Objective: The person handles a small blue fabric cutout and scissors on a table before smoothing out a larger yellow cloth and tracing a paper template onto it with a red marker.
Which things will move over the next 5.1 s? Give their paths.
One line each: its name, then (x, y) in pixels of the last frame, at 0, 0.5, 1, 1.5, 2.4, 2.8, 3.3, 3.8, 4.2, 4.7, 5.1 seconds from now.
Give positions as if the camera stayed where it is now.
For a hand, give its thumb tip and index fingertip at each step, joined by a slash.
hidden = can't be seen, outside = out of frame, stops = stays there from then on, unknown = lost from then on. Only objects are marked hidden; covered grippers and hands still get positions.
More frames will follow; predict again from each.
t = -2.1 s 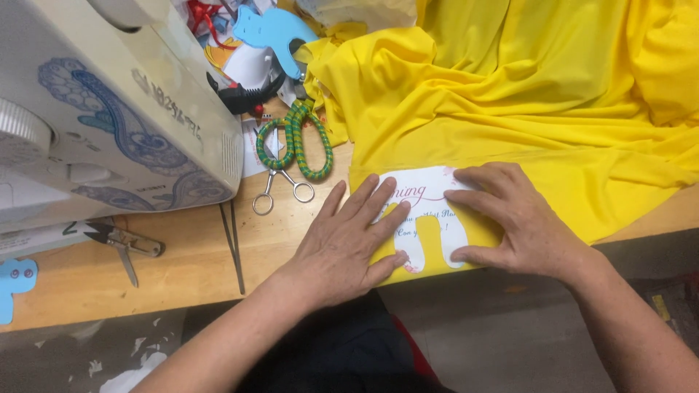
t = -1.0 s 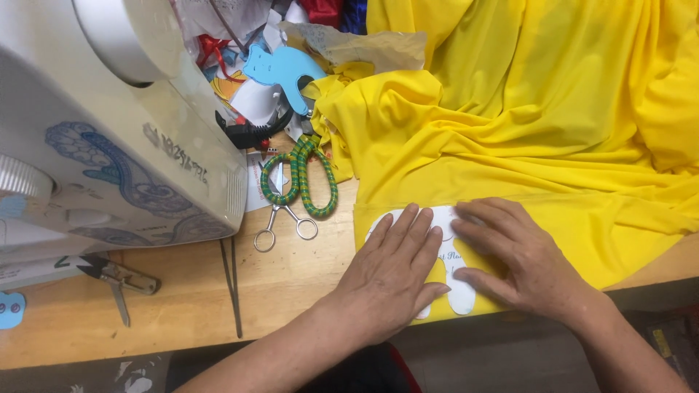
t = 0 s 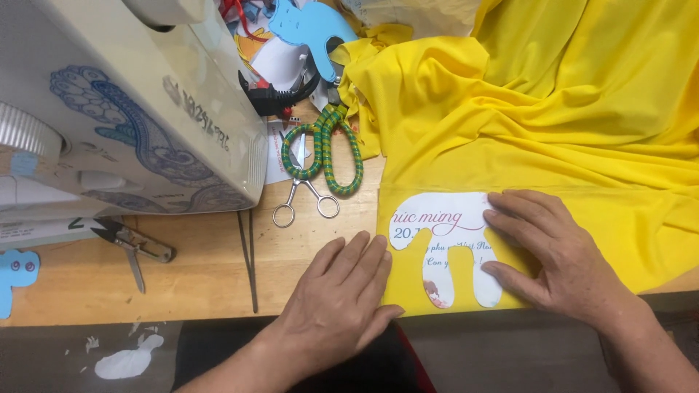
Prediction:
white printed paper template: (450, 230) (461, 230) (466, 229) (469, 229) (466, 218) stops
left hand: (402, 306)/(387, 259) (422, 251)/(421, 223) (408, 247)/(411, 222) (412, 238)/(412, 223) (455, 264)/(470, 204) (456, 268)/(467, 206) (463, 273)/(460, 207) (501, 291)/(505, 223) (426, 235)/(418, 203) (396, 257)/(399, 233) (349, 258)/(345, 233)
right hand: (486, 267)/(486, 215) (525, 241)/(532, 211) (514, 266)/(539, 228) (516, 262)/(534, 229) (494, 269)/(483, 198) (494, 272)/(483, 200) (490, 269)/(480, 197) (356, 88)/(357, 88) (270, 39)/(260, 41) (209, 14)/(210, 5) outside

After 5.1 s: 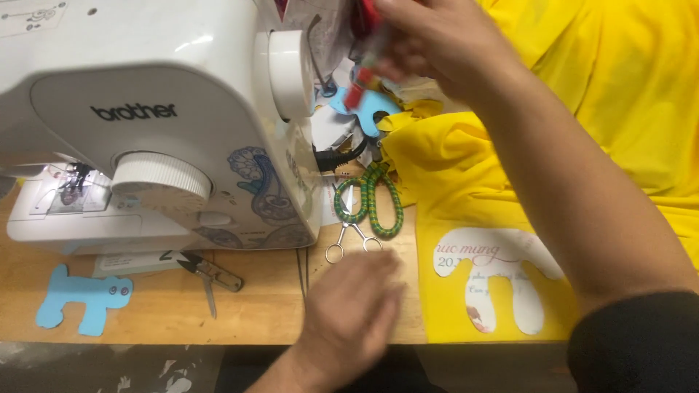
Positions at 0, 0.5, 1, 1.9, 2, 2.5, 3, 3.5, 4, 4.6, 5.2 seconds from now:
red marker: (368, 68) (543, 300) outside (626, 255) (639, 251) (623, 250) (592, 237) (586, 239) (579, 239) (579, 240) (594, 239)
red marker cap: (355, 96) (483, 323) outside (391, 244) stops
left hand: (400, 286)/(396, 266) (482, 340)/(461, 311) outside (403, 242)/(386, 243) (429, 240)/(415, 231) (541, 274)/(536, 234) (532, 278)/(529, 235) stops
right hand: (376, 5)/(381, 25) (533, 315)/(503, 309) outside (635, 270)/(635, 247) (659, 267)/(642, 232) (601, 253)/(606, 226) (569, 235)/(572, 225) (561, 237)/(566, 228) (556, 238)/(559, 228) (554, 238)/(557, 227) (568, 234)/(571, 229)

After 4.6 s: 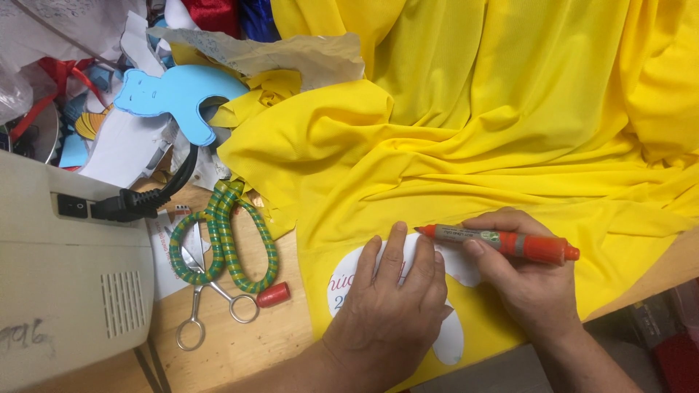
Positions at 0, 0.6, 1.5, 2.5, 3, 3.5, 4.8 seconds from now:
red marker: (497, 241) (514, 238) (532, 237) (530, 245) (535, 245) (547, 248) (561, 259)
left hand: (449, 303)/(438, 252) (448, 304)/(439, 254) (450, 302)/(449, 256) (452, 297)/(453, 258) (451, 296)/(452, 258) (451, 296)/(452, 258) (442, 299)/(466, 266)
right hand: (469, 242)/(471, 226) (484, 236)/(488, 227) (502, 229)/(505, 227) (500, 241)/(502, 230) (506, 240)/(506, 231) (518, 239)/(520, 236) (530, 251)/(532, 245)

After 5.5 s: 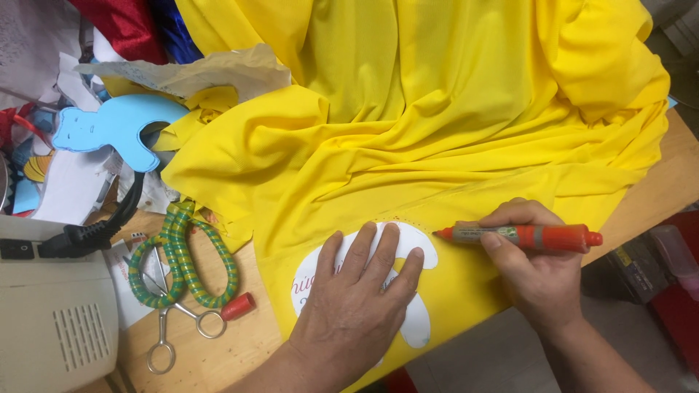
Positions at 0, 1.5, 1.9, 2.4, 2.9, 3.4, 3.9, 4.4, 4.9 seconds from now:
red marker: (518, 237) (523, 251) (525, 255) (517, 260) (534, 264) (497, 331) (492, 324) (505, 323) (518, 323)
left hand: (398, 289)/(415, 254) (398, 287)/(414, 252) (399, 284)/(414, 253) (396, 285)/(413, 253) (407, 291)/(407, 244) (406, 285)/(408, 249) (407, 285)/(408, 252) (408, 286)/(409, 250) (409, 289)/(405, 239)
right hand: (486, 233)/(486, 229) (491, 251)/(481, 241) (491, 255)/(486, 245) (484, 260)/(482, 256) (500, 263)/(502, 254) (462, 323)/(470, 304) (460, 313)/(467, 294) (471, 309)/(478, 295) (482, 305)/(488, 295)

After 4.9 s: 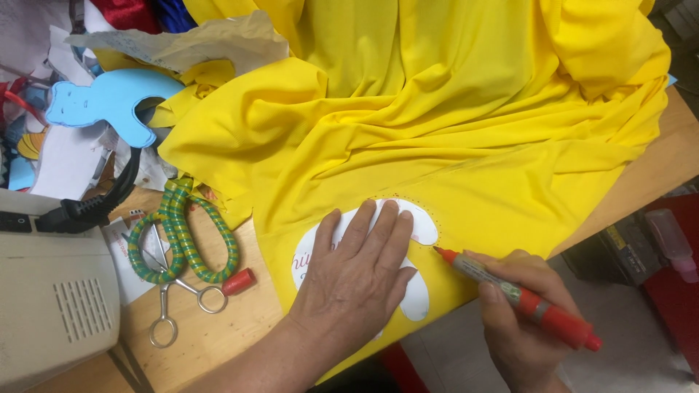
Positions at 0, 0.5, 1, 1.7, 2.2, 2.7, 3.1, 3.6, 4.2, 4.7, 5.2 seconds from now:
red marker: (517, 296) (485, 274) (495, 262) (469, 226) stops
left hand: (409, 266)/(405, 216) (411, 267)/(399, 212) (410, 270)/(395, 214) stops
right hand: (481, 280)/(488, 270) (451, 265)/(452, 253) (461, 259)/(464, 248) (440, 235)/(430, 227) (440, 238)/(429, 227) (439, 237)/(429, 228) (437, 239)/(428, 228) (435, 239)/(429, 228) (435, 234)/(431, 225) (439, 230)/(437, 224) (439, 237)/(438, 227)

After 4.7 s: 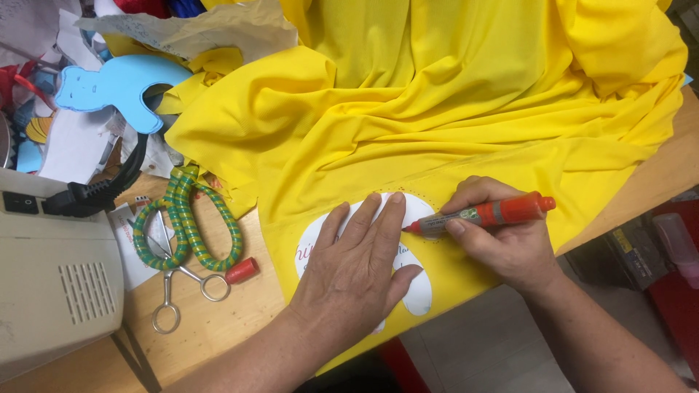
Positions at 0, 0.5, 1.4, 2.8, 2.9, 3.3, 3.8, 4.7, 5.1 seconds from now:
red marker: (478, 216) (478, 220) (480, 219) (495, 219) (493, 218) (496, 218) (506, 218) (478, 231) (475, 233)
left hand: (416, 266)/(398, 201) (415, 266)/(399, 203) (415, 266)/(398, 203) (415, 265)/(410, 216) (414, 265)/(409, 218) (415, 265)/(411, 220) (414, 266)/(409, 219) (415, 267)/(396, 198) (416, 267)/(397, 198)
right hand: (448, 221)/(447, 216) (448, 228)/(447, 218) (449, 225)/(449, 217) (463, 222)/(464, 215) (460, 222)/(461, 218) (465, 222)/(463, 218) (472, 223)/(473, 222) (445, 233)/(445, 224) (440, 238)/(436, 226)

